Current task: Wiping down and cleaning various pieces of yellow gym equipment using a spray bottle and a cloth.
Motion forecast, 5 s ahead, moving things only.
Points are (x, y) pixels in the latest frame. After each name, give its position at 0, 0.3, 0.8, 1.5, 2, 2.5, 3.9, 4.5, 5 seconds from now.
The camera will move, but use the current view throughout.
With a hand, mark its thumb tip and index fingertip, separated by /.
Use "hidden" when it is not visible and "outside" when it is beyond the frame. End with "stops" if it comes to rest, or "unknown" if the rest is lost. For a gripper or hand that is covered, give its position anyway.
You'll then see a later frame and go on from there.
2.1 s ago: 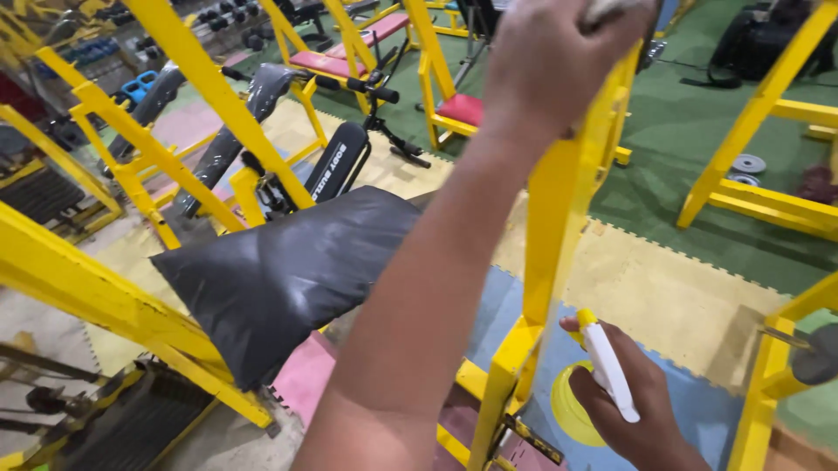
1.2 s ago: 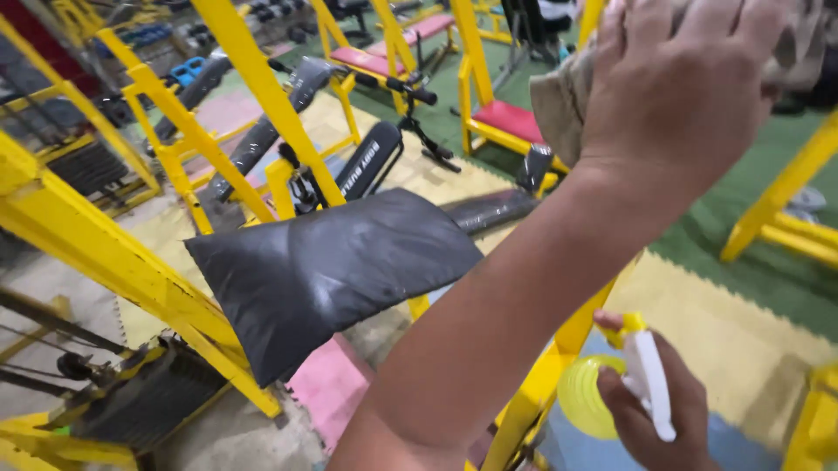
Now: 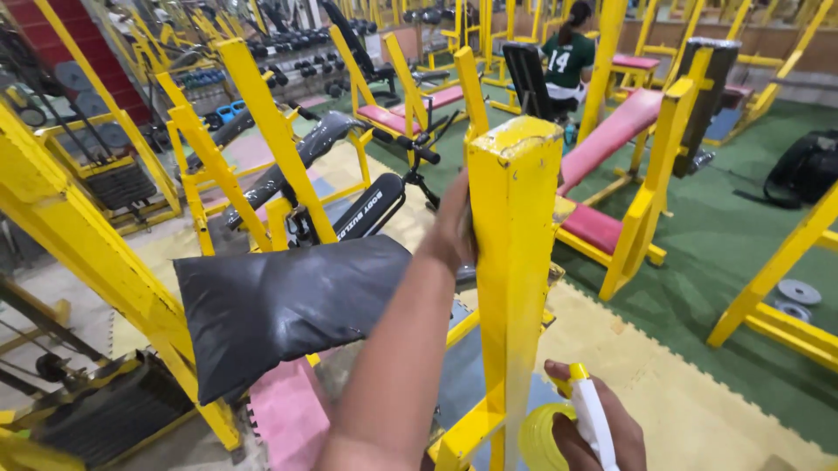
yellow spray bottle with white nozzle: (576, 421) (555, 411) (536, 400) (540, 397) (548, 415) (561, 424) (591, 461) (585, 451) (584, 454)
gray-brown cleaning cloth: (467, 229) (481, 289) (484, 282) (487, 322) (485, 274) (486, 334) (487, 406) (506, 265) (477, 409)
left hand: (481, 154)/(511, 154) (467, 247)/(495, 248) (476, 272)/(487, 256) (472, 303)/(498, 305) (487, 277)/(506, 272) (525, 341)/(504, 314) (481, 403)/(498, 388) (530, 293)/(532, 259) (499, 447)/(506, 415)
right hand: (564, 425)/(561, 375) (548, 414)/(540, 370) (531, 400)/(525, 357) (531, 395)/(525, 343) (538, 414)/(533, 372) (550, 420)/(543, 372) (581, 455)/(575, 406) (572, 446)/(565, 395) (571, 450)/(568, 400)

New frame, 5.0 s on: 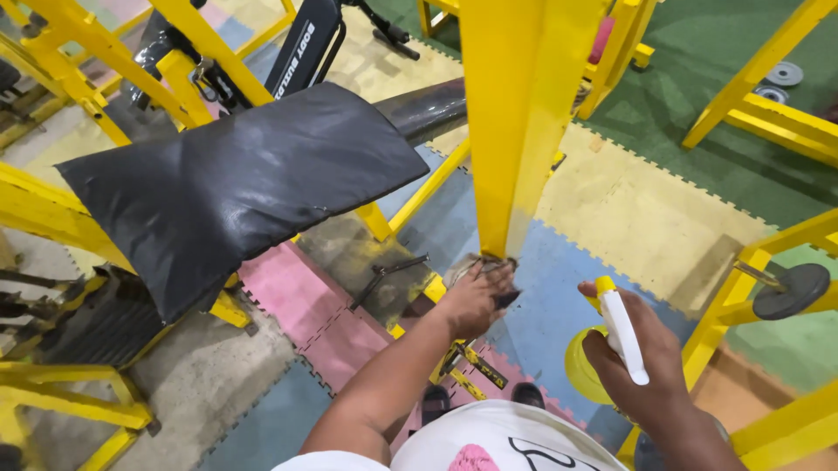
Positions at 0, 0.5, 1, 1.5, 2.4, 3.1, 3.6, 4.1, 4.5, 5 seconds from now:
yellow spray bottle with white nozzle: (610, 343) (598, 366) (589, 374) (575, 369) (566, 365) (585, 375) (585, 377) (584, 373) (579, 375) (576, 378)
gray-brown cleaning cloth: (482, 277) (478, 291) (481, 267) (499, 320) (492, 303) (492, 274) (465, 161) (497, 210) (486, 112) outside
left hand: (504, 311)/(512, 281) (488, 315)/(489, 281) (507, 286)/(488, 279) (466, 284)/(487, 297) (466, 267)/(486, 280) (503, 281)/(495, 259) (475, 151)/(476, 115) (476, 171)/(504, 176) (502, 104)/(522, 67) outside
right hand: (594, 337)/(598, 289) (580, 359)/(574, 312) (577, 377)/(562, 329) (562, 374)/(545, 327) (555, 371)/(539, 323) (570, 380)/(562, 331) (572, 376)/(561, 320) (566, 372)/(558, 320) stops

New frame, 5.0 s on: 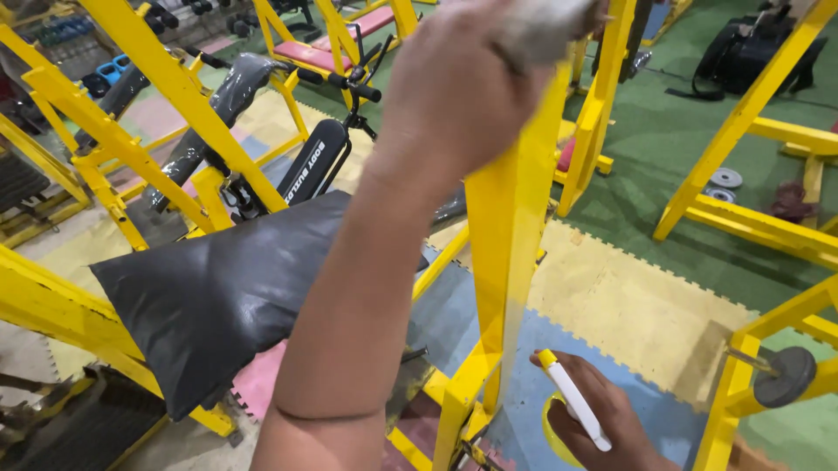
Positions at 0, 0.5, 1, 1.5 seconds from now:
yellow spray bottle with white nozzle: (570, 406) (599, 330) (559, 280) (571, 284)
gray-brown cleaning cloth: (543, 29) (437, 30) (432, 40) (446, 107)
left hand: (541, 49)/(523, 11) (418, 27)/(472, 21) (431, 45)/outside (507, 151)/(511, 82)
right hand: (561, 409)/(541, 358) (578, 329)/(565, 260) (538, 279)/(528, 220) (553, 277)/(553, 219)

